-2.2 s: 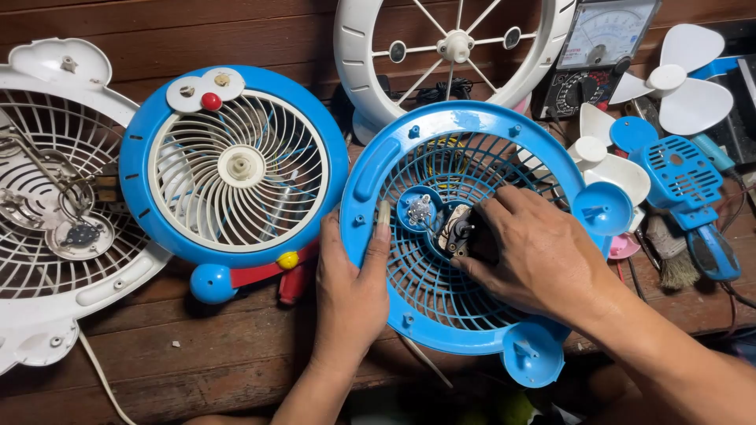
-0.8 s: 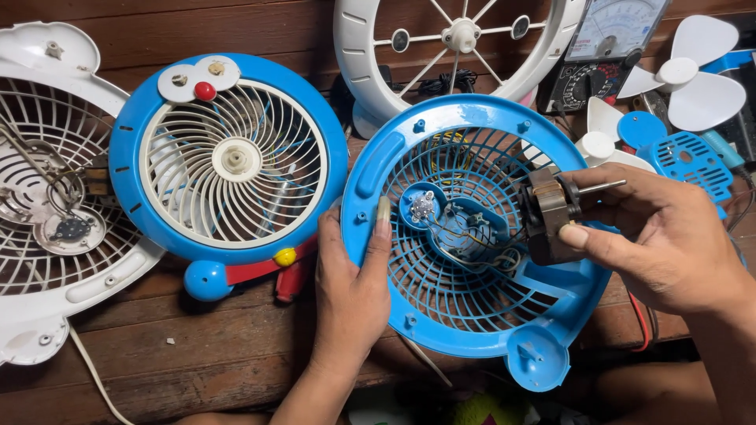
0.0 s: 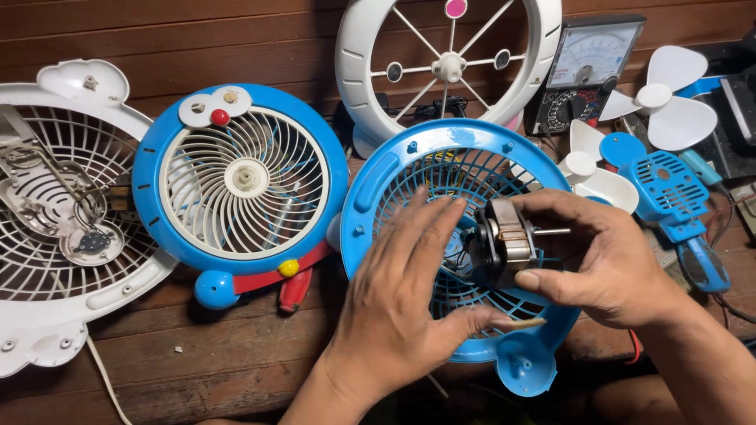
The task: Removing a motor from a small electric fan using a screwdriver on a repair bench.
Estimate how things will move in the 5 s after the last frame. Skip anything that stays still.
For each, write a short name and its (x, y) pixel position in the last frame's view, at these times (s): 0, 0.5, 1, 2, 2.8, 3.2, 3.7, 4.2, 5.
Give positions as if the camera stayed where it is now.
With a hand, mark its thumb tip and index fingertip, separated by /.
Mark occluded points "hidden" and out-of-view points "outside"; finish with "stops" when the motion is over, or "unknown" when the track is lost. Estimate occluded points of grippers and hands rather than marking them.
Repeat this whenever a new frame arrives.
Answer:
small metal fan motor: (502, 241) (470, 265) (469, 267) (466, 264) (464, 262) (464, 262) (463, 262) (437, 250) (439, 258)
left hand: (509, 319)/(458, 203) (458, 300)/(459, 224) (473, 295)/(453, 227) (481, 294)/(457, 230) (484, 292)/(451, 226) (484, 293)/(451, 227) (484, 289)/(445, 224) (407, 223)/(415, 195) (409, 222)/(416, 195)
right hand: (523, 280)/(510, 208) (489, 301)/(461, 228) (488, 302)/(466, 234) (502, 260)/(492, 257) (513, 262)/(492, 253) (510, 260)/(487, 250) (501, 257)/(487, 251) (483, 260)/(480, 241) (481, 273)/(476, 254)

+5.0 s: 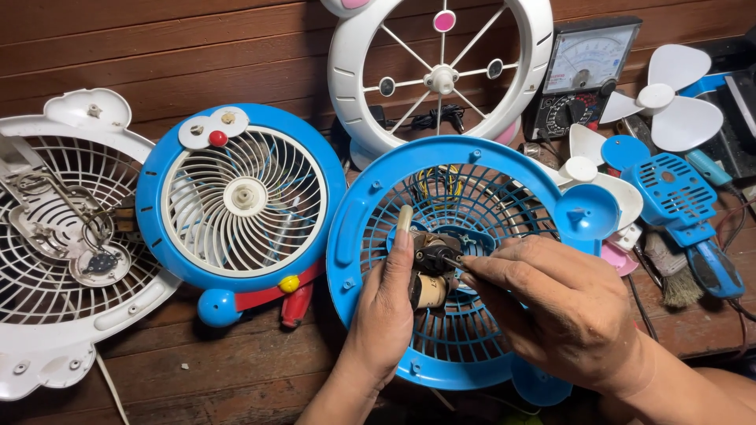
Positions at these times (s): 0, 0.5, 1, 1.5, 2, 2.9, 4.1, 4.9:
small metal fan motor: (432, 268) (433, 270) (433, 271) (463, 269) (472, 275) (472, 275) (478, 276) (495, 246)
left hand: (401, 232)/(410, 204) (402, 232)/(413, 204) (404, 234)/(436, 223) (490, 296)/(442, 222) (500, 301)/(453, 233) (499, 299)/(451, 233) (474, 311)/(462, 234) (509, 280)/(484, 200)
right hand: (472, 282)/(467, 264) (476, 280)/(469, 263) (474, 281)/(469, 266) (513, 288)/(508, 280) (512, 278)/(512, 283) (510, 282)/(515, 285) (510, 285)/(489, 272) (503, 255)/(496, 249)

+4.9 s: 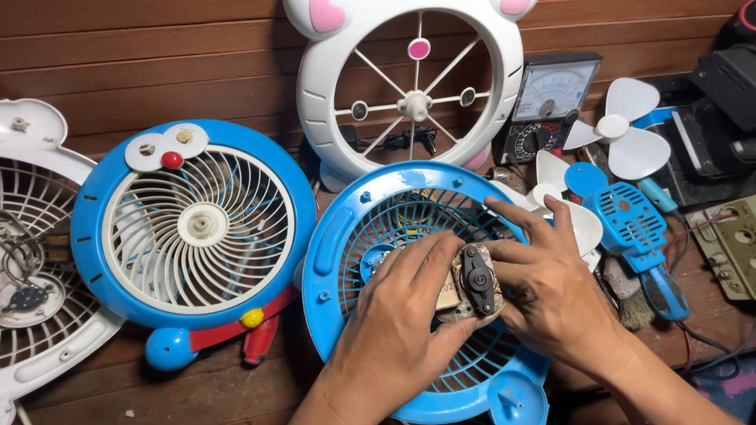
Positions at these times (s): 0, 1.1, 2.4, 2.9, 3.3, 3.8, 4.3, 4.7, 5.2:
small metal fan motor: (470, 282) (471, 279) (468, 279) (468, 279) (468, 278) (453, 270) (440, 271) (396, 263) (388, 266)
left hand: (484, 320)/(460, 239) (484, 304)/(460, 235) (486, 302)/(459, 235) (485, 304)/(459, 236) (486, 303)/(459, 236) (475, 295)/(446, 231) (478, 299)/(435, 237) (392, 227)/(409, 215) (364, 222)/(408, 234)
right hand: (477, 288)/(470, 281) (474, 271)/(476, 283) (475, 272)/(480, 286) (478, 272)/(481, 284) (474, 274)/(478, 286) (478, 279)/(468, 254) (601, 283)/(603, 272) (607, 286)/(602, 275) (549, 292)/(554, 273)

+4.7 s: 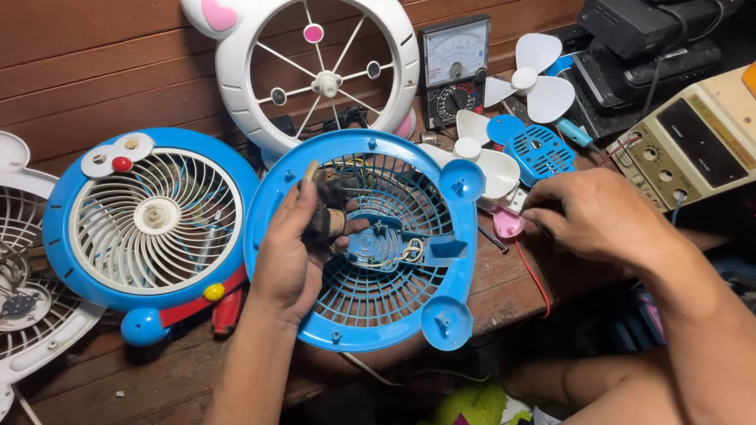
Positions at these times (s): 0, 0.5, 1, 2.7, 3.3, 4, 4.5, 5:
small metal fan motor: (324, 215) (315, 217) (308, 229) (312, 239) (306, 236) (308, 239) (299, 233) (316, 233)
blue-handled screwdriver: (580, 208) (580, 208) (580, 208) (540, 202) (504, 242) (498, 249) (496, 272) (495, 256)
blue vented motor cover: (541, 153) (541, 153) (544, 153) (517, 155) stops
left hand: (308, 181)/(333, 174) (284, 180)/(332, 189) (277, 195)/(328, 198) (284, 199)/(319, 204) (278, 200)/(306, 199) (285, 204)/(309, 193) (283, 210)/(299, 214) (280, 207)/(294, 180)
right hand: (530, 215)/(529, 208) (489, 234)/(494, 218) (567, 188)/(575, 184) (562, 236)/(542, 183) (527, 260)/(501, 219) (520, 266)/(495, 225) (513, 272)/(468, 269) (520, 262)/(499, 214)

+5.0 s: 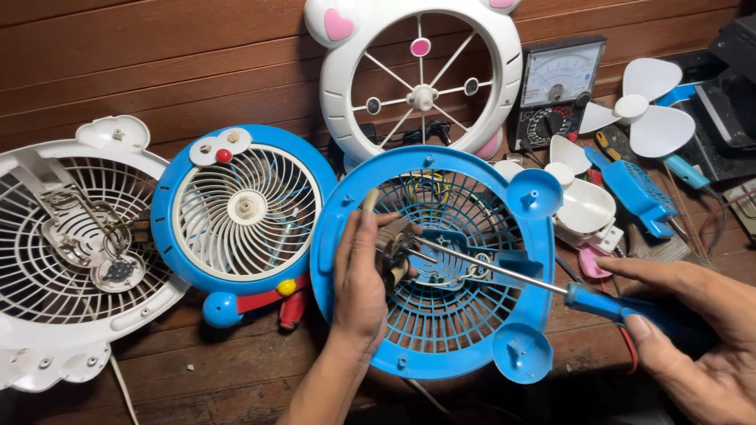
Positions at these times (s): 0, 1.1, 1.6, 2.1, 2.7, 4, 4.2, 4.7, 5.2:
small metal fan motor: (396, 248) (389, 248) (389, 248) (388, 248) (377, 247) (389, 250) stops
blue-handled screwdriver: (595, 303) (594, 280) (593, 278) (595, 276) (586, 284) (594, 290) (588, 282) (589, 277) (593, 284)
left hand: (368, 218)/(379, 192) (353, 213)/(362, 183) (355, 210)/(374, 187) (353, 208)/(372, 186) (343, 207)/(384, 213) (358, 211)/(372, 188) (354, 208)/(373, 187) (355, 206)/(383, 196) (361, 210)/(384, 197)
right hand: (626, 315)/(605, 257) (598, 300)/(598, 260) (603, 297)/(597, 251) (641, 267)/(605, 250) (607, 296)/(590, 271) (630, 288)/(606, 282) (597, 305)/(601, 257) (601, 293)/(600, 251) (625, 281)/(597, 272)

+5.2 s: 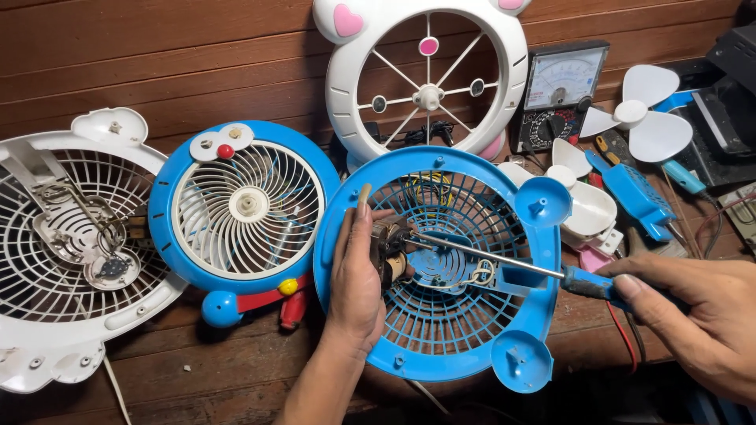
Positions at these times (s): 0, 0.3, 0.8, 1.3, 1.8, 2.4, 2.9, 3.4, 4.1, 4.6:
blue-handled screwdriver: (592, 284) (594, 285) (591, 287) (599, 288) (595, 288) (596, 260) (590, 266) (596, 241) (587, 243) (600, 245)
left hand: (362, 209)/(384, 195) (363, 210)/(393, 206) (363, 210)/(389, 201) (368, 214)/(396, 218) (370, 214)/(397, 214) (355, 209)/(387, 213) (353, 207)/(380, 211) (352, 202)/(384, 209) (362, 199)/(390, 213) (375, 205)/(393, 214)
right hand: (624, 281)/(596, 272) (606, 292)/(608, 252) (613, 290)/(605, 292) (597, 308)/(610, 283) (590, 308)/(620, 279) (655, 243)/(623, 225) (623, 262)/(611, 260) (613, 273)/(628, 212) (623, 227)/(625, 250) (635, 248)/(619, 235)

